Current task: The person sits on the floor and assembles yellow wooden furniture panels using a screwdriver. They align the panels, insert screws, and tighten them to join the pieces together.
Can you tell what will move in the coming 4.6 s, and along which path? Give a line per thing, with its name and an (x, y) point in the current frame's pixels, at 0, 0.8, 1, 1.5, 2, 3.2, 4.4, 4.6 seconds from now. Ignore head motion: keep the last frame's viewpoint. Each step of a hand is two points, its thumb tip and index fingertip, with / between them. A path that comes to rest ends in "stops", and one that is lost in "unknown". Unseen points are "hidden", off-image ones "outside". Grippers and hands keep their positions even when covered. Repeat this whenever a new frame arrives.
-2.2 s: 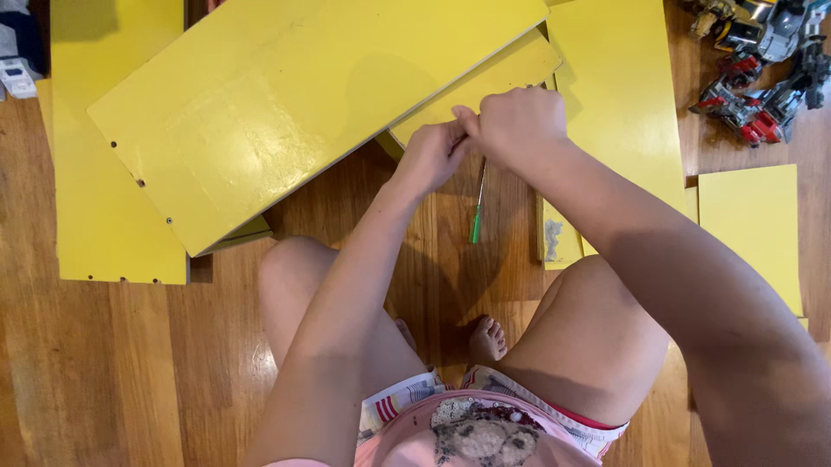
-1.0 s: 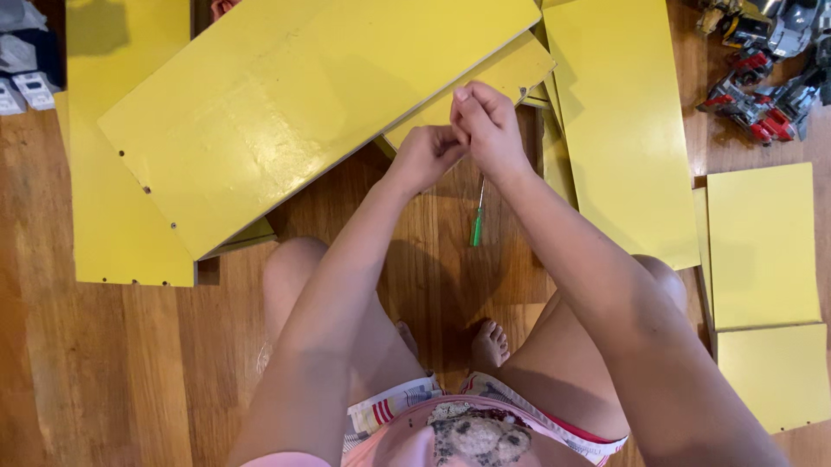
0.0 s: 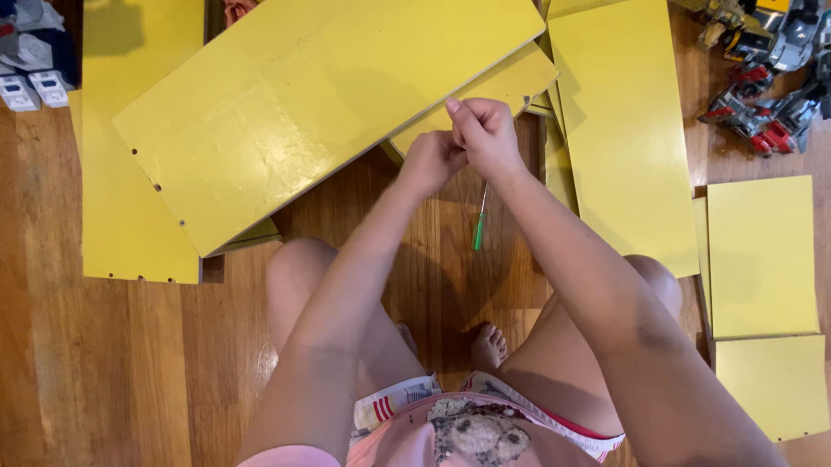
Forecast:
black metal hand tool: hidden (466, 157) (466, 164) (452, 176) (448, 176) (454, 178) (460, 177) (449, 181)
left hand: (468, 158)/(464, 154) (453, 189)/(453, 134) (451, 189)/(453, 135) (442, 190)/(447, 145) (437, 193)/(444, 147) (433, 193)/(445, 152) (429, 196)/(442, 152) (426, 197)/(441, 151)
right hand: (451, 102)/(464, 140) (472, 116)/(478, 140) (488, 165)/(501, 164) (479, 177)/(484, 178) (476, 192)/(482, 195) (480, 179)/(483, 177) stops

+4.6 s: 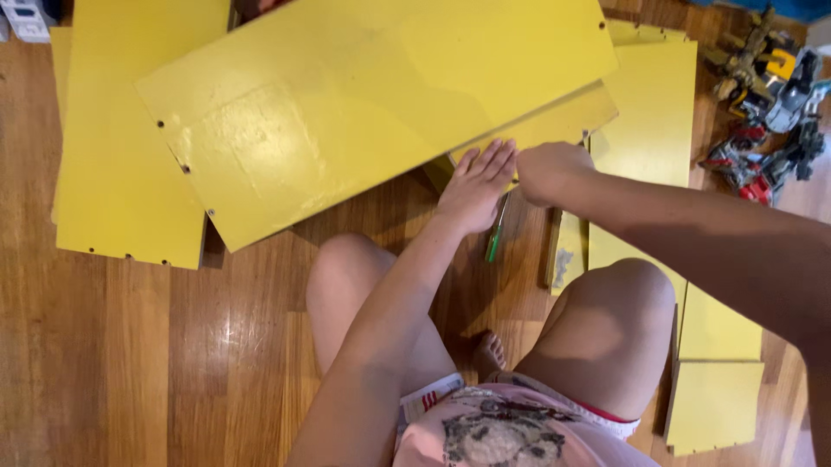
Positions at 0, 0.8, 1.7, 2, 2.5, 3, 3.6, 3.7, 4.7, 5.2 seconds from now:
black metal hand tool: (517, 182) (607, 143) (609, 141) (604, 144) hidden hidden hidden hidden (573, 107) (572, 106)
left hand: (488, 195)/(516, 148) (514, 186)/(540, 140) (545, 171)/(585, 137) (545, 174)/(585, 141) (545, 188)/(566, 163) (542, 191)/(580, 159) (538, 174)/(562, 137) (536, 166)/(556, 134) (547, 149)/(558, 135) (534, 155)/(555, 122)
right hand: (547, 186)/(547, 184) (629, 161)/(630, 159) (624, 143)/(621, 143) (625, 143)/(624, 141) (608, 169)/(609, 167) (607, 168)/(608, 165) (597, 153)/(593, 152) (588, 154)/(585, 149) (555, 159)/(559, 161) (554, 170)/(559, 156)

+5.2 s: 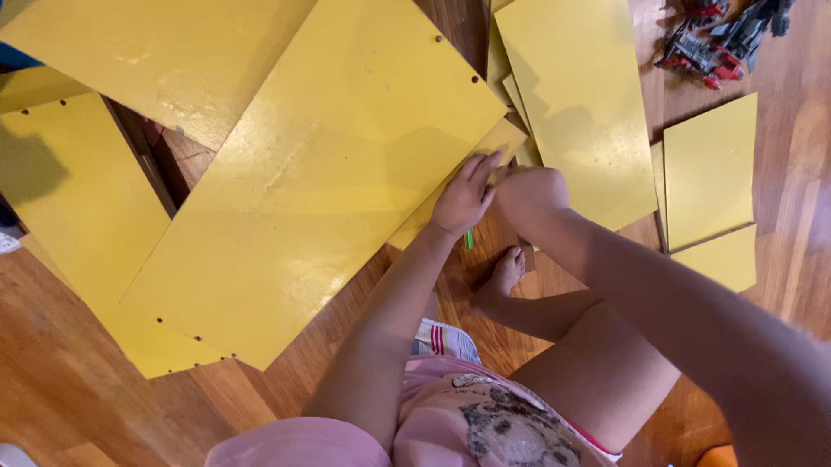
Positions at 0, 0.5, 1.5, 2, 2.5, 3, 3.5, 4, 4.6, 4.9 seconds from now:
green-handled screwdriver: (469, 237) (469, 237) (469, 237) (469, 237) (469, 237) (486, 237) (505, 237) (546, 227) (549, 205) (534, 192)
black metal hand tool: (503, 173) (502, 176) (500, 177) (500, 177) (500, 178) (509, 162) (520, 142) stops
left hand: (492, 188)/(498, 149) (492, 188)/(495, 154) (492, 194)/(490, 167) (492, 183)/(489, 160) (488, 199)/(496, 188) (485, 204)/(490, 196) (481, 204)/(482, 194) (480, 205)/(484, 188) (479, 205)/(485, 188) (517, 205)/(520, 175)
right hand: (516, 200)/(516, 180) (508, 189)/(521, 195) (504, 189)/(512, 183) (525, 196)/(516, 178) (491, 181)/(496, 174) (451, 206)/(460, 202) (505, 227)/(501, 214) (562, 256)/(554, 228) (574, 233)/(555, 210) (567, 220)/(559, 219)

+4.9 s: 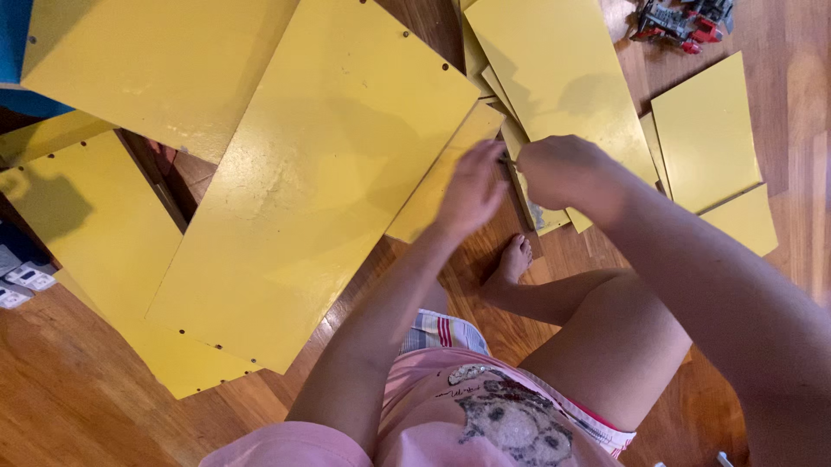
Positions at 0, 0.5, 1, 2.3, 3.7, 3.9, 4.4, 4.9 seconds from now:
green-handled screwdriver: (514, 163) (532, 152) hidden hidden (510, 96) (514, 96) (506, 115) (505, 116)
left hand: (501, 181)/(500, 149) (524, 159)/(523, 155) (544, 187)/(541, 179) (498, 137)/(509, 130) (534, 96)/(504, 104) (555, 38)/(521, 66) (536, 85)/(532, 89) (518, 110)/(522, 97)
right hand: (551, 187)/(545, 188) (545, 135)/(539, 162) (560, 181)/(575, 209) (514, 133)/(521, 137) (508, 100)/(503, 112) (504, 112)/(501, 122) (497, 160)/(498, 163) (497, 167)/(495, 165)

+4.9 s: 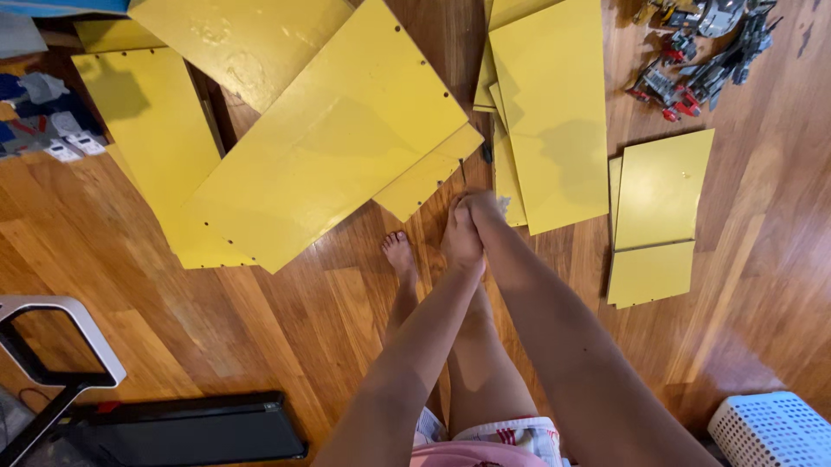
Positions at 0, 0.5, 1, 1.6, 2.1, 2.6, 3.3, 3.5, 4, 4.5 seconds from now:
left hand: (460, 205)/(471, 190) (449, 203)/(471, 193) (477, 189)/(483, 184) (475, 193)/(480, 187) (473, 193)/(487, 195) (474, 187)/(474, 184) (459, 199)/(479, 193) (453, 201)/(472, 195) (459, 188)/(460, 179) (477, 243)/(476, 234)
right hand: (456, 210)/(457, 207) (465, 200)/(465, 197) (472, 188)/(466, 191) (477, 191)/(467, 195) (478, 191)/(471, 190) (475, 188)/(471, 196) (468, 190)/(468, 185) (469, 194)/(473, 194) (456, 176)/(458, 180) (482, 172)/(467, 186)

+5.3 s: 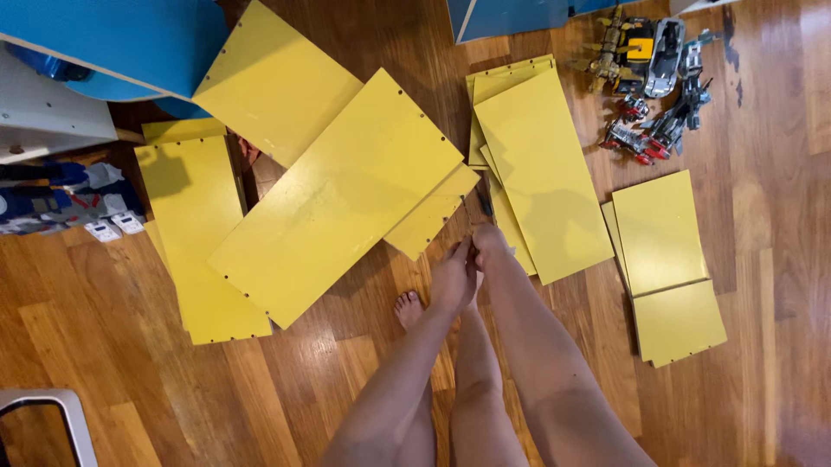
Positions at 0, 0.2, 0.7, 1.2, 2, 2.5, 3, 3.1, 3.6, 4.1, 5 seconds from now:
left hand: (469, 259)/(468, 234) (477, 259)/(466, 230) (500, 270)/(468, 219) (491, 263)/(472, 212) (494, 257)/(462, 221) (465, 242)/(484, 239) (495, 270)/(474, 253) (486, 253)/(467, 235) (474, 231)/(450, 211) (482, 236)/(432, 211) (469, 230)/(443, 203)
right hand: (479, 218)/(468, 224) (477, 219)/(467, 225) (473, 223)/(467, 227) (479, 224)/(471, 223) (472, 220)/(470, 225) (479, 248)/(475, 236) (465, 241)/(470, 227) (460, 232)/(467, 227) (477, 218)/(470, 225) (473, 221)/(466, 225) (462, 211)/(455, 218)

